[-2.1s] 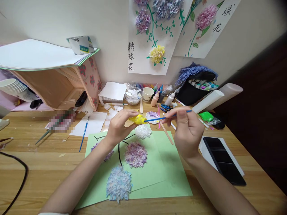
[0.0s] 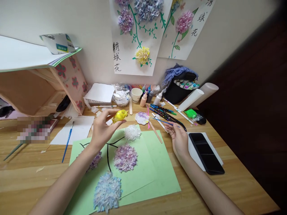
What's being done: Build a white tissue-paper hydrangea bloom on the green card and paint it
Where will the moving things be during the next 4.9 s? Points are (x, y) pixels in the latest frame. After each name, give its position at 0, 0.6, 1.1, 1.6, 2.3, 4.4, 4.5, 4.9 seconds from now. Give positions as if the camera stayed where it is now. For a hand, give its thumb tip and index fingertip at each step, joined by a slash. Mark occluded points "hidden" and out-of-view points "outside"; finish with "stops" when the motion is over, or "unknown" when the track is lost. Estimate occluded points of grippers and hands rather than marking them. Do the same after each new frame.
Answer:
small yellow paint bottle: (120, 116) (132, 108) (118, 112) (126, 114) (132, 117) (132, 117) (133, 119) (136, 122)
blue paintbrush: (162, 121) (160, 127) (160, 127) (161, 128) (161, 128) hidden hidden (156, 136)
left hand: (125, 121)/(120, 113) (135, 111)/(132, 109) (123, 112)/(119, 108) (142, 120)/(145, 110) (132, 120)/(134, 115) (135, 121)/(135, 112) (136, 122)/(136, 113) (133, 124)/(139, 116)
right hand: (174, 123)/(170, 123) (169, 129)/(165, 128) stops

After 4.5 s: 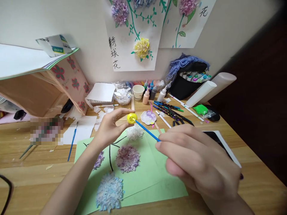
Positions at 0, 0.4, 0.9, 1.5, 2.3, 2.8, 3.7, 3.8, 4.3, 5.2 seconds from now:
small yellow paint bottle: (131, 119) (135, 122) (136, 122) (139, 125) (138, 124) (138, 123) (116, 111) stops
blue paintbrush: hidden (151, 140) (148, 137) (149, 133) (149, 134) (170, 125) (171, 124) (173, 123) (176, 123) (175, 130)
white flower-shaped paint palette: (148, 118) (148, 118) (148, 118) (148, 118) (148, 118) (148, 118) (148, 118) (148, 118) (148, 118) (144, 121)
left hand: (134, 123)/(134, 112) (132, 125)/(137, 116) (134, 125)/(140, 116) (136, 127)/(143, 120) (136, 125)/(142, 118) (133, 124)/(141, 117) (119, 113)/(116, 108) (118, 112)/(115, 108) (133, 116)/(132, 117) (136, 118)/(134, 120)

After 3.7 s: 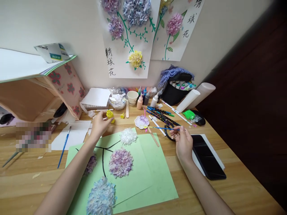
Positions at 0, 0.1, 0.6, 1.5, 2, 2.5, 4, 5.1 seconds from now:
blue paintbrush: (162, 128) (164, 127) (167, 127) (164, 133) (158, 143) (161, 143) (160, 147) (162, 147)
white flower-shaped paint palette: (142, 122) (142, 122) (142, 122) (136, 125) (134, 130) (136, 132) (137, 135) (139, 136)
left hand: (113, 117)/(110, 112) (113, 117)/(109, 112) (127, 120)/(126, 122) (129, 122)/(127, 124) (127, 127)/(125, 129) (128, 129)/(127, 130) (131, 132)/(130, 133) (132, 132)/(131, 134)
right hand: (182, 126)/(175, 129) (184, 126)/(176, 128) (188, 126)/(180, 128) (187, 133)/(178, 135) (174, 147)/(165, 148) (175, 148)/(166, 149) (175, 147)/(168, 151) (178, 144)/(170, 149)

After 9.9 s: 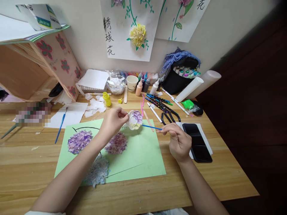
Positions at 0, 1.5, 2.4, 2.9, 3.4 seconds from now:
blue paintbrush: (157, 128) (155, 131) (159, 128) (162, 124) (163, 124)
white flower-shaped paint palette: (135, 120) (135, 121) (135, 120) (134, 114) (134, 114)
left hand: (130, 116)/(128, 118) (130, 117)/(128, 118) (129, 116)/(128, 117) (127, 111)/(124, 112) (126, 111)/(124, 112)
right hand: (170, 131)/(163, 134) (171, 131)/(162, 135) (178, 128)/(167, 131) (189, 122)/(179, 126) (190, 124)/(179, 126)

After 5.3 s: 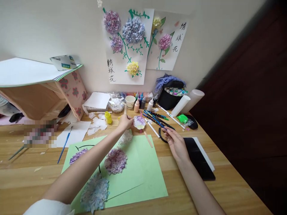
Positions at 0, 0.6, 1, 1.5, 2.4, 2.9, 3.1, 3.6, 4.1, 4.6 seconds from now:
small yellow paint bottle: (109, 118) (109, 118) (109, 118) (107, 117) (103, 116) (107, 120) (106, 120) (113, 119) (109, 127) (133, 115)
yellow bottle cap: (120, 118) (120, 118) (120, 118) (120, 118) (117, 115) (111, 115) (111, 116) (119, 118) (126, 118) hidden
blue paintbrush: (157, 123) (151, 130) (147, 130) hidden hidden (147, 132) stops
right hand: (168, 129)/(166, 128) (155, 133)/(153, 131) (152, 135)/(150, 131) (138, 125)/(135, 123) (118, 117)/(119, 116) (114, 114)/(117, 115) (114, 114)/(116, 116) (121, 118)/(127, 121) (132, 114)/(132, 119) (136, 112)/(144, 119)

